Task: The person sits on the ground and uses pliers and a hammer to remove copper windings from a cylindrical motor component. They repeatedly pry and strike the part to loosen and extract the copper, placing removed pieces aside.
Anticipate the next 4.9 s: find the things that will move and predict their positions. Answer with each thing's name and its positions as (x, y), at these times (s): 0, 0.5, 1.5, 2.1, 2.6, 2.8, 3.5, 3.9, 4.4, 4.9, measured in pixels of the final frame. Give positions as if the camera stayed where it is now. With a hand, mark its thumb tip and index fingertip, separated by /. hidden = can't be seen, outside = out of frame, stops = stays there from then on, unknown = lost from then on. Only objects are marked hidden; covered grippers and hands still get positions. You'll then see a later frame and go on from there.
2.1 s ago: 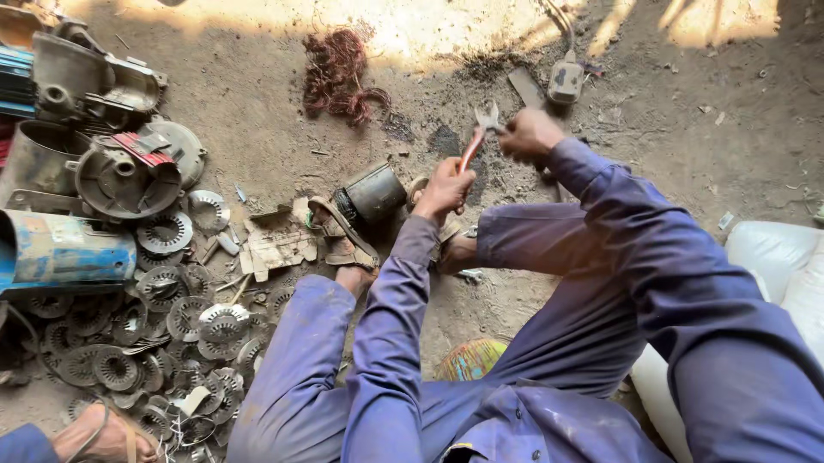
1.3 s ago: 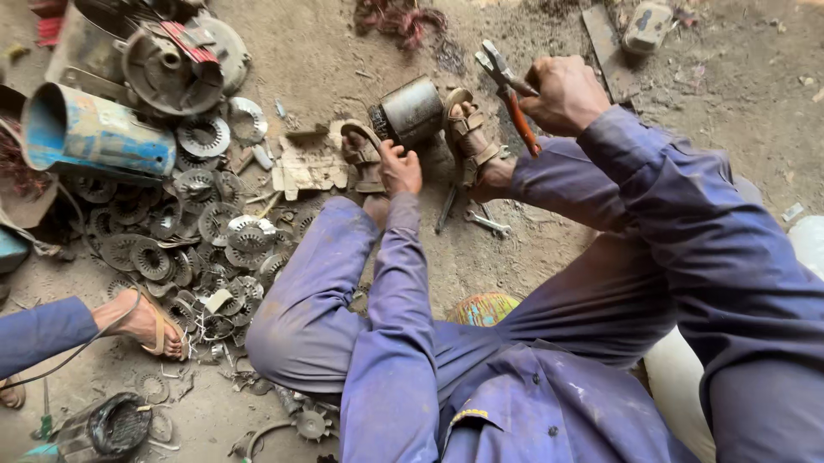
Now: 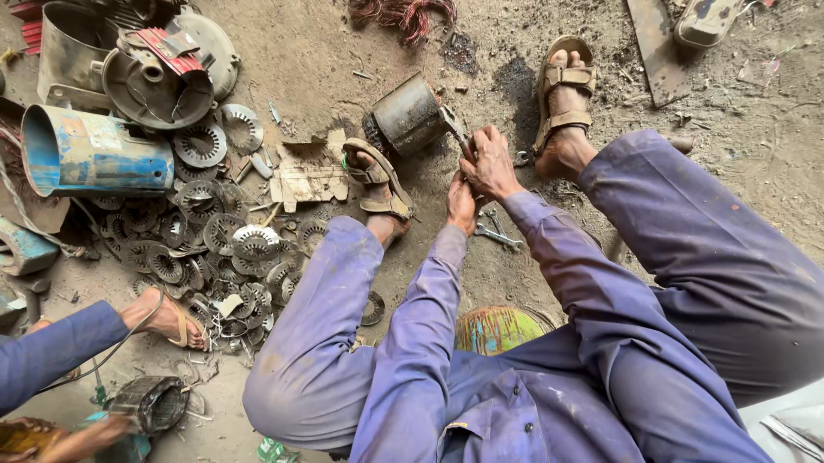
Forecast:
red-handled pliers: (463, 144) (458, 143) (458, 146) (458, 140) (454, 139) (452, 139) (448, 135) (450, 133) (442, 110) (424, 126)
cylindrical motor stator with copper windings: (408, 116) (408, 116) (408, 116) (408, 116) (408, 116) (408, 116) (408, 116) (408, 116) (408, 116) (430, 75)
left hand: (468, 173)/(471, 156) (481, 156)/(484, 148) (512, 181)/(465, 165) (511, 185)/(454, 180) (484, 170)/(475, 159) (485, 179)/(480, 169) (489, 172)/(496, 170) (490, 173)/(497, 170) (475, 154)/(459, 149) (420, 170)/(385, 156)
right hand: (457, 159)/(471, 140) (444, 162)/(469, 133) (456, 174)/(444, 163) (445, 147)/(441, 152) (441, 142)/(452, 153) (445, 140)/(453, 149) (439, 147)/(454, 146) (436, 157)/(432, 157) (433, 134)/(434, 141) (399, 130)/(402, 138)

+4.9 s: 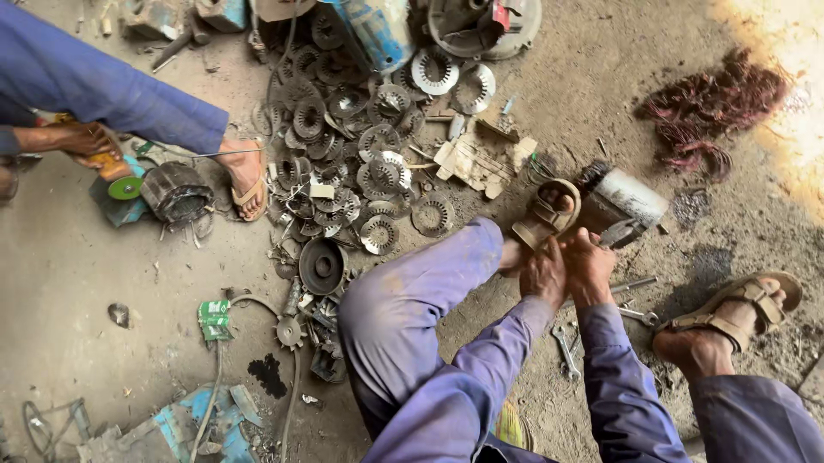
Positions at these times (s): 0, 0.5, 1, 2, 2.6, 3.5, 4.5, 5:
red-handled pliers: (601, 240) (609, 247) (612, 243) (604, 239) (607, 235) (596, 238) (632, 227) (640, 224)
cylindrical motor stator with copper windings: (624, 206) (630, 206) (632, 201) (633, 197) (635, 197) (619, 202) (642, 201) (645, 195)
left hand: (557, 263)/(545, 228) (587, 304)/(597, 281) (584, 292)/(573, 277) (562, 257)/(548, 251) (583, 295)/(576, 275) (581, 281)/(578, 276) (608, 282)/(599, 259) (636, 269)/(653, 274)
right hand: (582, 226)/(578, 233) (579, 253)/(579, 262) (583, 239)/(596, 251) (587, 237)/(585, 236) (587, 226)/(584, 234) (577, 236)/(582, 250) (620, 237)/(609, 246) (611, 238)/(638, 252)

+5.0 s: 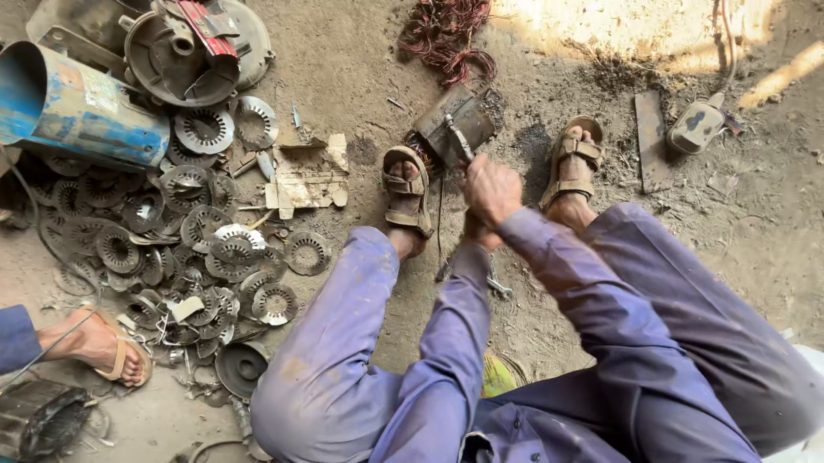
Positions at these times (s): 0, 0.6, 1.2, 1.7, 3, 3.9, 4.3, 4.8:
left hand: (487, 189)/(503, 183) (490, 178)/(480, 176) (486, 155)/(454, 165) (497, 139)/(460, 160) (499, 171)/(490, 181) (510, 169)/(462, 180) (510, 165)/(469, 176) (491, 172)/(473, 178)
right hand: (455, 178)/(480, 174) (475, 145)/(481, 152) (499, 171)/(465, 161) (496, 170)/(458, 164) (491, 192)/(510, 165) (503, 195)/(519, 186) (502, 205)/(473, 193) (485, 221)/(468, 201)

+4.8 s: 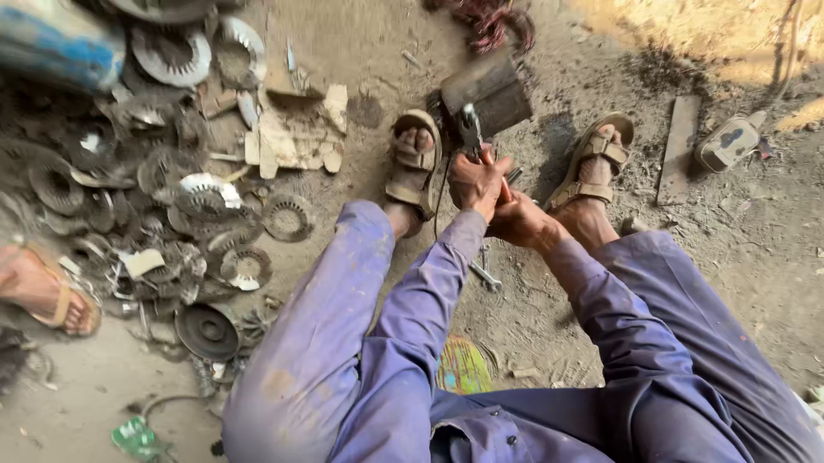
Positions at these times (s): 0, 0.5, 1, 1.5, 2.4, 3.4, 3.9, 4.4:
red-handled pliers: (476, 147) (475, 150) (488, 148) (474, 142) (549, 155) (533, 132) (539, 32) (501, 52)
cylindrical motor stator with copper windings: (485, 98) (481, 92) (480, 78) (472, 76) (448, 84) (448, 84) (448, 84) (450, 92)
left hand: (508, 162)/(486, 163) (496, 167)/(494, 149) (519, 190)/(530, 152) (504, 182)/(519, 147) (520, 190)/(525, 179) (503, 171)/(495, 157) (505, 175)/(499, 165) (498, 216)/(496, 208)
right hand: (492, 215)/(476, 189) (467, 206)/(486, 182) (496, 182)/(535, 153) (476, 195)/(502, 157) (535, 208)/(540, 211) (563, 153)/(564, 157) (544, 25)/(547, 28) (500, 51)/(544, 56)

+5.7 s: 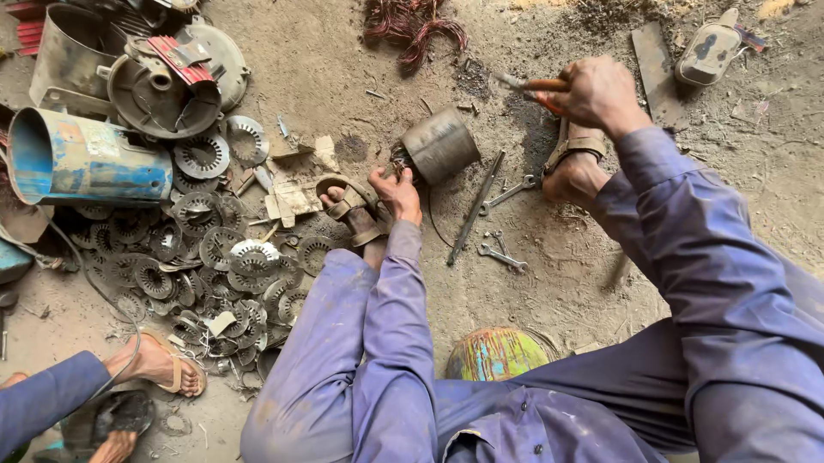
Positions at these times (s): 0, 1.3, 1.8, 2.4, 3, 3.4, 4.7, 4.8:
red-handled pliers: (530, 86) (476, 153) (466, 137) (460, 140) (462, 146) (459, 147) (453, 135) (454, 138)
cylindrical motor stator with copper windings: (438, 147) (415, 129) stops
left hand: (405, 165)/(381, 162) (463, 174)/(450, 164) (474, 148)/(458, 147) (461, 152)/(453, 148) (470, 164)/(459, 160) (466, 156)/(473, 154) (479, 123)/(482, 131) (481, 124)/(472, 140)
right hand: (543, 98)/(563, 96) (517, 154)/(503, 171) (492, 149)/(477, 155) (482, 157)/(466, 162) (480, 165)/(457, 160) (459, 184)/(455, 181) (483, 172)/(458, 149) (475, 178)/(461, 175)

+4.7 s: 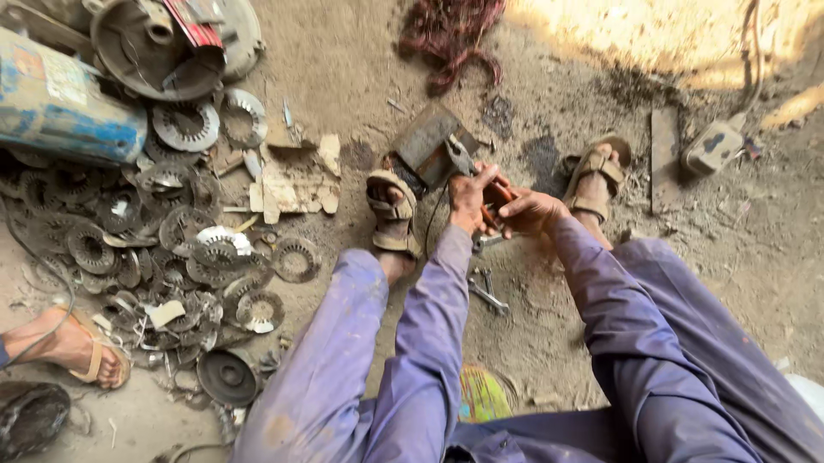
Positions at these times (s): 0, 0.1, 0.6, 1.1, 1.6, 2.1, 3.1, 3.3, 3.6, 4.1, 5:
red-handled pliers: (469, 168) (468, 171) (465, 165) (466, 170) (466, 167) (457, 168) (460, 174) (459, 171) (455, 178) (456, 174) (459, 181)
cylindrical motor stator with copper windings: (433, 147) (433, 148) (431, 147) (434, 143) (434, 138) (433, 141) (436, 132) (435, 133) (437, 137) (436, 134) (439, 130)
left hand: (496, 163)/(496, 171) (497, 163)/(482, 176) (496, 166)/(486, 165) (490, 177)/(485, 181) (491, 160)/(491, 171) (484, 169)/(479, 170) (491, 176)/(474, 172) (484, 169)/(479, 181) (482, 176)/(473, 178) (491, 178)/(482, 180) (488, 178)/(478, 193)
right hand: (493, 214)/(470, 184) (483, 217)/(468, 210) (487, 224)/(483, 215) (485, 212)/(501, 195) (494, 224)/(488, 213) (493, 228)/(494, 224) (491, 195)/(506, 184) (495, 227)/(497, 209) (485, 226)/(475, 214) (486, 226)/(485, 218) (479, 212)/(495, 192)

